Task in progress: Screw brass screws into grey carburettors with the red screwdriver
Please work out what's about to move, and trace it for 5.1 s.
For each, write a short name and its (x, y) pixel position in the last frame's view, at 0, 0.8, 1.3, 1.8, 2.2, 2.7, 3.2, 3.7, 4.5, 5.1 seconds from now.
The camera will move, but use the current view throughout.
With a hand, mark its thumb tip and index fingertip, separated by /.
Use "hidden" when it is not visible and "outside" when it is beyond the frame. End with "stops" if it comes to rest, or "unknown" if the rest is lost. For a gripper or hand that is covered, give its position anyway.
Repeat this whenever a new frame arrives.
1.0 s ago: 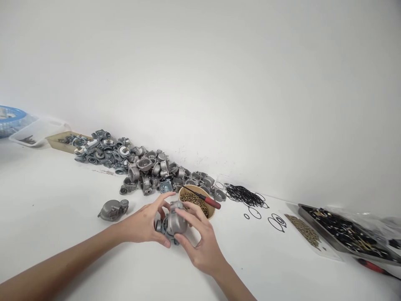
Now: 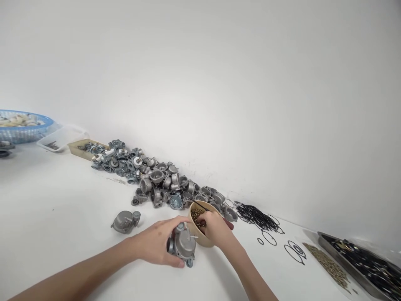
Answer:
small brass screw: hidden hidden hidden hidden hidden (189, 227) (198, 226) (205, 247) (188, 259) (191, 254)
small brass screw: hidden hidden hidden hidden hidden hidden (181, 226) (180, 222) (173, 247) (173, 248)
left hand: (181, 269)/(191, 221) (182, 269)/(189, 213) (179, 272)/(189, 210) (179, 268)/(188, 210) (180, 261)/(190, 216) (188, 234)/(188, 230) (182, 224)/(176, 228) (180, 220)/(176, 220) (174, 245)/(174, 249) (173, 244)/(173, 253)
right hand: (196, 224)/(201, 229) (196, 224)/(203, 229) (197, 221)/(202, 222) (198, 222)/(203, 221) (194, 222)/(201, 223) (188, 229)/(188, 235) (198, 223)/(200, 227) (205, 245)/(207, 250) (197, 261)/(188, 267) (200, 263)/(194, 267)

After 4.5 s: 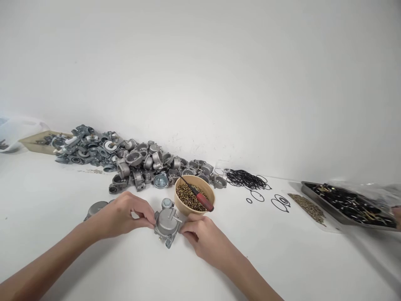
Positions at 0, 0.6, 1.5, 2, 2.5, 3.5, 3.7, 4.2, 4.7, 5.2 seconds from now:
red screwdriver: (200, 196) (200, 196) (200, 196) (200, 196) (200, 196) (200, 196) (200, 196) (209, 184) (196, 169) (206, 184)
small brass screw: (179, 232) (182, 226) (181, 220) (177, 226) (175, 229) (181, 224) hidden hidden hidden hidden
left hand: (156, 223)/(157, 228) (155, 223)/(156, 232) (168, 235)/(173, 217) (166, 235)/(174, 213) (165, 237)/(173, 212) (172, 242)/(179, 202) (171, 243)/(179, 202) (170, 251)/(174, 197) unknown
right hand: (188, 231)/(179, 239) (191, 233)/(184, 238) (184, 219)/(184, 222) (180, 225)/(178, 229) (181, 228)/(176, 235) (188, 223)/(183, 226) (201, 200)/(199, 192) (211, 186)/(211, 182) (207, 165)/(203, 166) (213, 181)/(210, 184)

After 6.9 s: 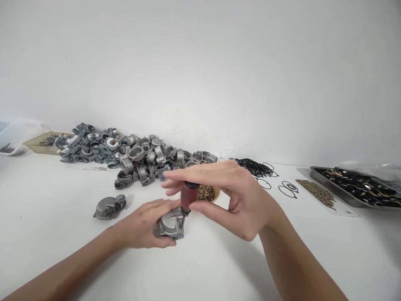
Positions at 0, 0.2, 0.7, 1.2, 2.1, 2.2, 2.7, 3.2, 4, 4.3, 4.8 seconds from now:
red screwdriver: (189, 198) (191, 196) (190, 199) (190, 197) (188, 197) (188, 200) (190, 191) (192, 191) (171, 189) (168, 188) (159, 204)
left hand: (171, 242)/(184, 205) (171, 241)/(185, 205) (171, 240)/(183, 204) (172, 237)/(185, 205) (174, 239)/(182, 204) (173, 240)/(182, 203) (175, 240)/(182, 201) (173, 245)/(179, 190) (171, 242)/(178, 204) (171, 241)/(174, 208) (173, 234)/(181, 203)
right hand: (187, 200)/(162, 181) (184, 205)/(169, 185) (189, 201)/(170, 193) (182, 209)/(172, 191) (183, 204)/(175, 195) (189, 201)/(173, 195) (189, 189)/(175, 179) (188, 195)/(180, 175) (163, 196)/(155, 166) (163, 195)/(153, 163) (154, 215)/(143, 192)

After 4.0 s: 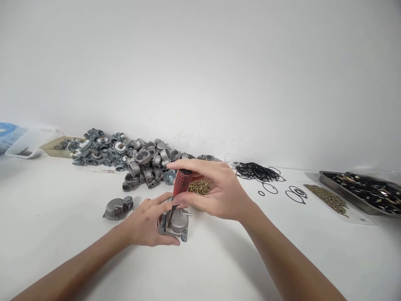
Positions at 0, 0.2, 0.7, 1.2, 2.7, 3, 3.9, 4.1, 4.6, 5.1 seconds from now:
red screwdriver: (180, 189) (173, 188) hidden hidden hidden (162, 195) hidden hidden hidden (166, 196)
left hand: (177, 244)/(183, 207) (177, 243)/(179, 210) (179, 236)/(186, 205) (175, 237)/(182, 205) (176, 233)/(182, 208) stops
right hand: (172, 196)/(165, 168) (172, 196)/(163, 166) (165, 214)/(156, 192) (178, 198)/(155, 186) (171, 197)/(157, 187) (173, 196)/(156, 184) (163, 209)/(161, 190) (178, 201)/(154, 183) (176, 199)/(157, 192) (175, 198)/(166, 190)

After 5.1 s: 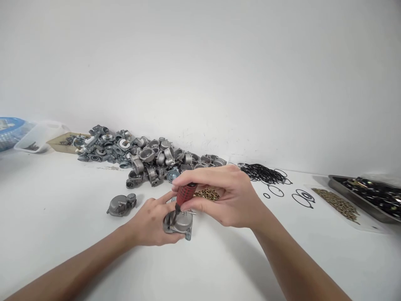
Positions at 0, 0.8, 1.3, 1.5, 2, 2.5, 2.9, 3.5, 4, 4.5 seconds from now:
grey carburettor body with white float: (179, 225) (181, 222) (185, 220) (183, 220) (185, 226) (185, 225) (189, 226) (293, 194) (293, 202) (294, 202)
grey carburettor bowl cover: (182, 221) (185, 219) (187, 215) (187, 214) (187, 221) (187, 218) (190, 222) (295, 189) (297, 196) (297, 195)
red screwdriver: (184, 197) (185, 196) (197, 195) (243, 163) (227, 187) (214, 194) stops
left hand: (179, 233)/(183, 212) (183, 232)/(189, 206) (187, 234)/(195, 198) (187, 239)/(190, 194) (184, 248)/(198, 201) (183, 218)/(190, 196) (172, 197)/(185, 197) (181, 208)/(187, 217) (180, 210)/(186, 217) (181, 212)/(186, 218)
right hand: (182, 198)/(173, 190) (177, 200)/(174, 185) (186, 201)/(190, 187) (241, 162)/(247, 155) (225, 189)/(224, 190) (188, 229)/(188, 195) (191, 235)/(186, 206) (285, 191)/(291, 178) (284, 196)/(291, 187) (286, 191)/(293, 185)

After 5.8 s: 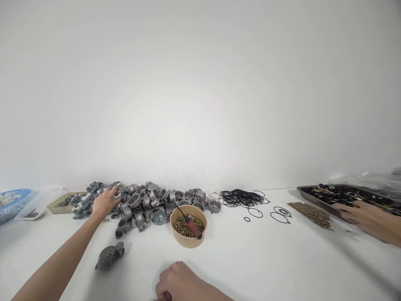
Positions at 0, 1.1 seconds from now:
left hand: (120, 196)/(117, 192) (156, 276)/(156, 252)
right hand: outside (167, 249)/(162, 244)

